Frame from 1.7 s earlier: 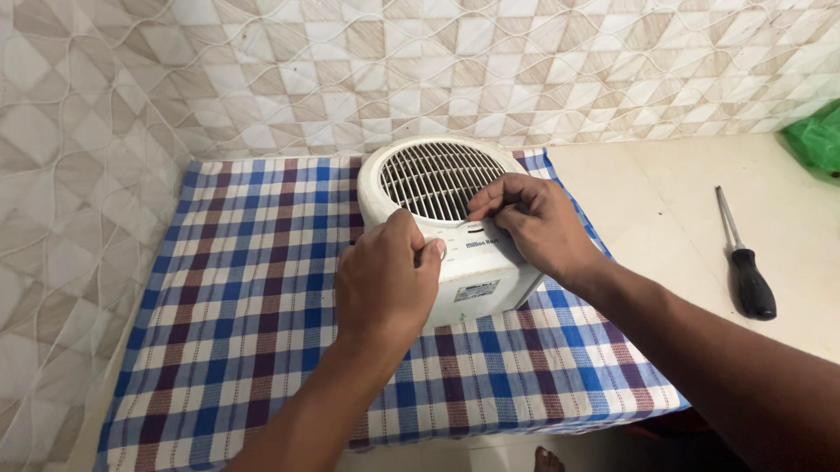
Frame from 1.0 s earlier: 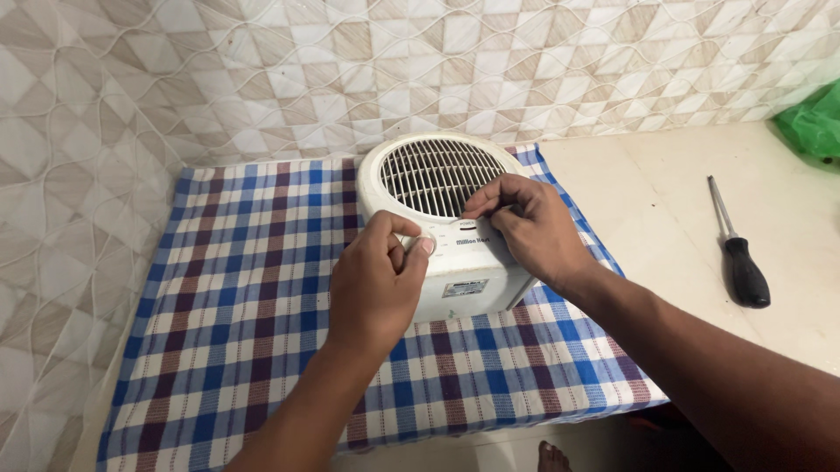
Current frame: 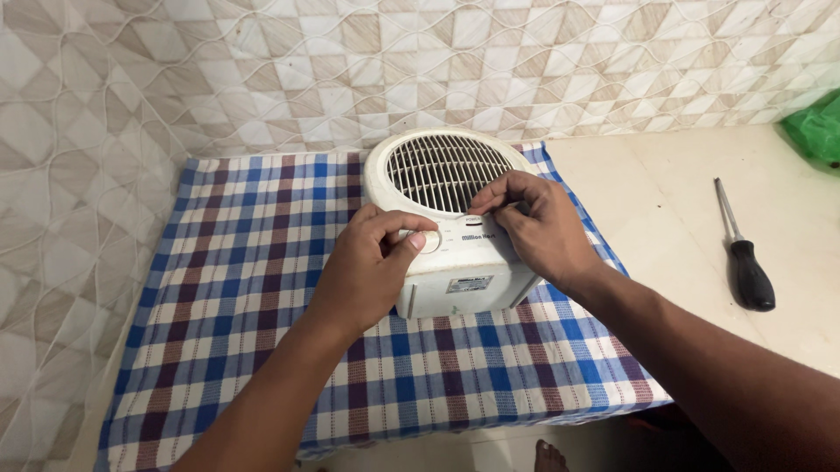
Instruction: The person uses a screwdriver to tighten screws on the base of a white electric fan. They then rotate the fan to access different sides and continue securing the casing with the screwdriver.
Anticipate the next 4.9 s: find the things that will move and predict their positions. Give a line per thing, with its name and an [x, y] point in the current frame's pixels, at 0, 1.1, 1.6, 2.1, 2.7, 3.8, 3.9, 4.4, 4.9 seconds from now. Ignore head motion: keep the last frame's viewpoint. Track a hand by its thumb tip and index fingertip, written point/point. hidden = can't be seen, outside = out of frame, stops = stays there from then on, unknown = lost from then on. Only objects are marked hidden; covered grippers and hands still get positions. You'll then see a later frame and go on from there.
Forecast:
white electric fan: [446, 216] [448, 215] [449, 213] [450, 214] [449, 214] [451, 216] [452, 215] [442, 204] [458, 143]
left hand: [426, 237]/[434, 232] [439, 229]/[408, 252] [432, 230]/[411, 245] [428, 238]/[420, 222] [435, 231]/[411, 233] [423, 223]/[409, 239] [406, 211]/[394, 227] [391, 182]/[381, 206] [389, 165]/[373, 138]
right hand: [503, 214]/[478, 207] [502, 213]/[478, 208] [502, 214]/[478, 207] [500, 212]/[478, 207] [501, 213]/[478, 208] [508, 216]/[486, 206] [521, 213]/[518, 184] [519, 181]/[504, 202] [499, 207]/[539, 171]

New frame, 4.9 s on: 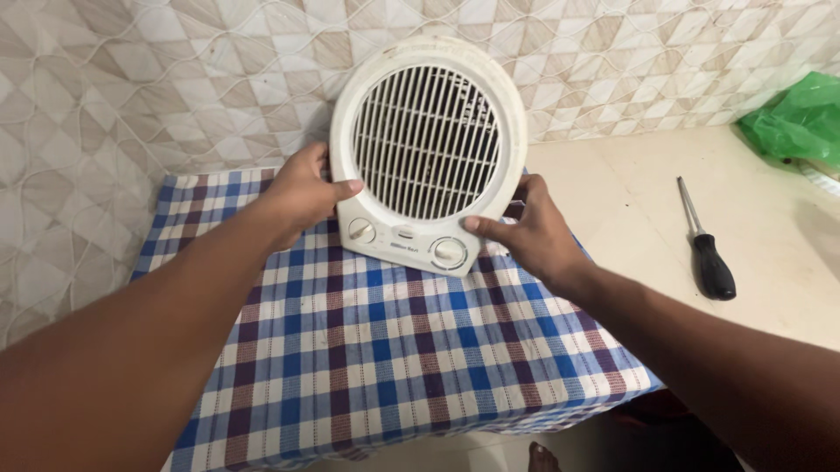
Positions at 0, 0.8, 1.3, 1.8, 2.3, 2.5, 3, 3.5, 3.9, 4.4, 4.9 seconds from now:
white electric fan: [425, 160] [406, 209] [409, 214] [374, 243] [333, 283] [366, 242] [373, 243] [382, 235] stops
small metal screw: hidden hidden hidden hidden hidden hidden [506, 262] [440, 303] [376, 343] [337, 328] [333, 323]
left hand: [358, 183]/[343, 158] [385, 118]/[282, 148] [402, 127]/[364, 124] [297, 227]/[278, 187] [185, 309]/[203, 281] [253, 271]/[265, 257] [273, 279]/[278, 274] [302, 332]/[291, 319] [373, 364]/[361, 341] [336, 335]/[329, 334] [333, 330]/[328, 332]
right hand: [464, 219]/[502, 184] [432, 302]/[461, 254] [469, 279]/[466, 278] [445, 264]/[441, 272] [421, 259]/[425, 239] [442, 223]/[452, 192] [508, 244]/[500, 233] [507, 272]/[508, 263] [387, 350]/[393, 349] [432, 321]/[428, 330] [538, 278]/[548, 258]

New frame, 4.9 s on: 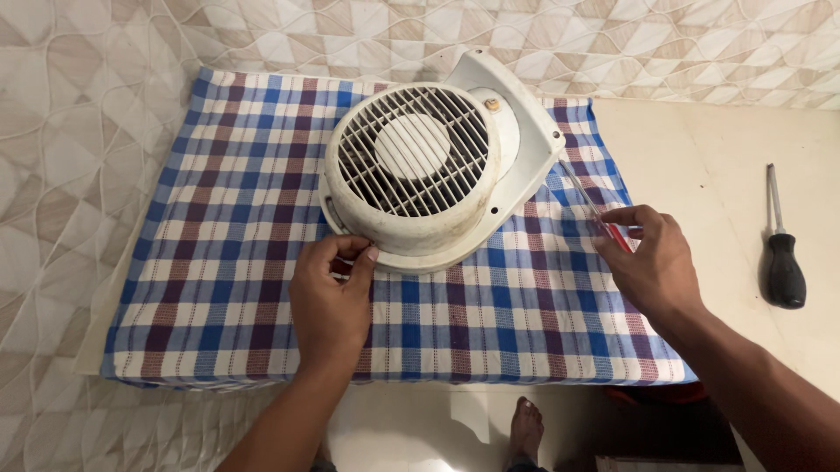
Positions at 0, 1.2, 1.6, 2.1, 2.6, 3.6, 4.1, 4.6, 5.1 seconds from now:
red-handled screwdriver: [606, 228] [574, 68] [444, 139] [365, 193] [349, 189] [331, 175] [298, 171] [318, 189] [300, 203]
left hand: [375, 250]/[369, 251] [372, 244]/[354, 241] [371, 244]/[355, 243] [363, 240]/[353, 243] [364, 239]/[353, 245] [391, 198]/[366, 168] [372, 211]/[361, 204] [383, 191]/[339, 168] [361, 193]/[378, 171]
right hand: [596, 238]/[611, 220] [649, 76]/[632, 68] [493, 94]/[485, 73] [402, 169]/[393, 149] [389, 161]/[376, 143] [339, 149]/[392, 142] [336, 145]/[308, 108] [312, 155]/[362, 126] [336, 151]/[317, 129]

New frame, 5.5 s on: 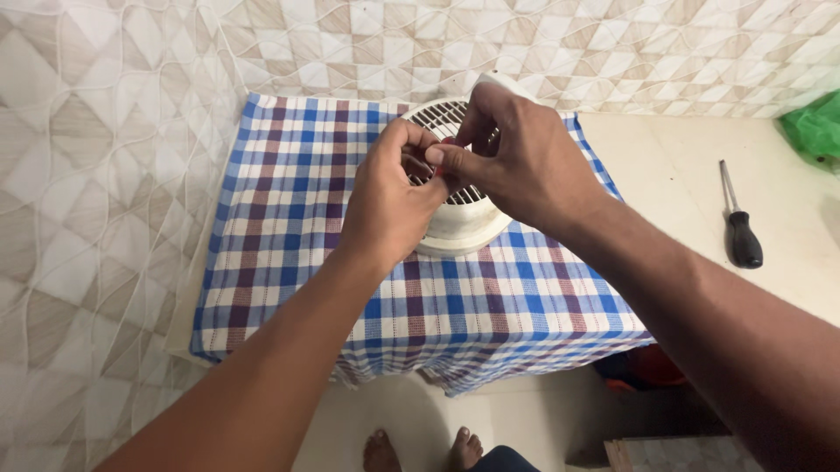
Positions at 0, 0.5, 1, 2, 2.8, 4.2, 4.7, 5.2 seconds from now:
red-handled screwdriver: [438, 173] [440, 185] [453, 167] [430, 179] [432, 167] [434, 182] [434, 173] [435, 190]
left hand: [452, 176]/[439, 149] [449, 179]/[455, 154] [456, 171]/[456, 152] [440, 161]/[452, 142] [440, 157]/[444, 145] [453, 186]/[438, 157] [441, 165]/[442, 157] [458, 191]/[438, 161]
right hand: [435, 155]/[477, 147] [446, 169]/[443, 153] [430, 165]/[446, 143] [433, 156]/[426, 136] [436, 154]/[429, 133] [432, 175]/[452, 157] [433, 163]/[434, 151] [432, 177]/[468, 165]

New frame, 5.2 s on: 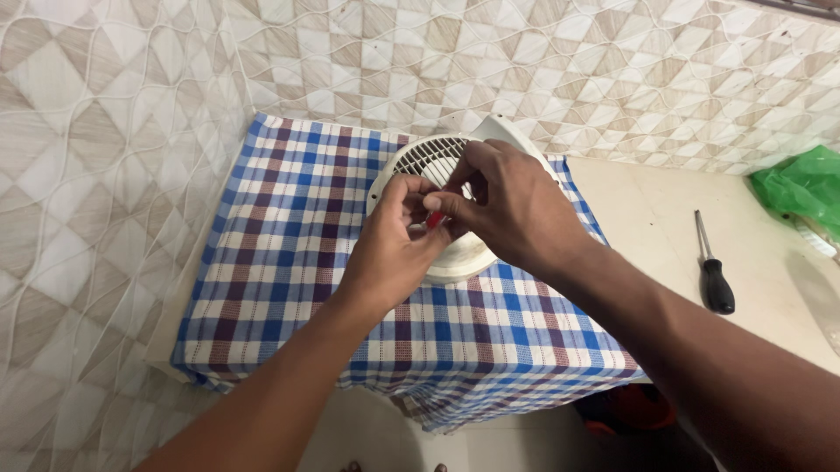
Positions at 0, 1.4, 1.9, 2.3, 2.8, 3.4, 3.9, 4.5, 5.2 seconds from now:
red-handled screwdriver: [434, 219] [433, 207] [430, 219] [428, 208] [431, 217] [430, 206] [441, 213] [431, 208] [419, 193]
left hand: [457, 221]/[440, 192] [434, 200]/[444, 194] [457, 218]/[432, 202] [434, 208]/[445, 195] [456, 219]/[433, 195] [442, 203]/[449, 190] [461, 216]/[444, 197] [449, 213]/[439, 191] [428, 200]/[430, 187]
right hand: [434, 207]/[468, 199] [441, 188]/[430, 176] [415, 205]/[459, 200] [435, 198]/[427, 177] [427, 207]/[461, 197] [436, 186]/[431, 177] [435, 196]/[470, 191] [442, 194]/[438, 182] [424, 191]/[422, 173]

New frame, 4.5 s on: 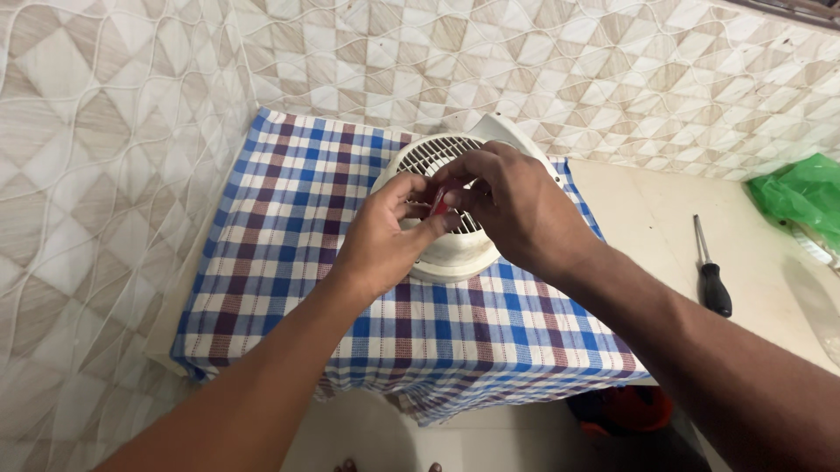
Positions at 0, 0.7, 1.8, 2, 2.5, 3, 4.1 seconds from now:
red-handled screwdriver: [437, 208] [426, 194] hidden hidden hidden [413, 219] hidden
left hand: [455, 214]/[445, 192] [434, 201]/[436, 188] [455, 154]/[451, 187] [444, 164]/[447, 202] [445, 152]/[453, 189] [435, 143]/[429, 173] [443, 146]/[443, 195]
right hand: [448, 194]/[444, 183] [431, 192]/[429, 173] [452, 243]/[499, 156] stops

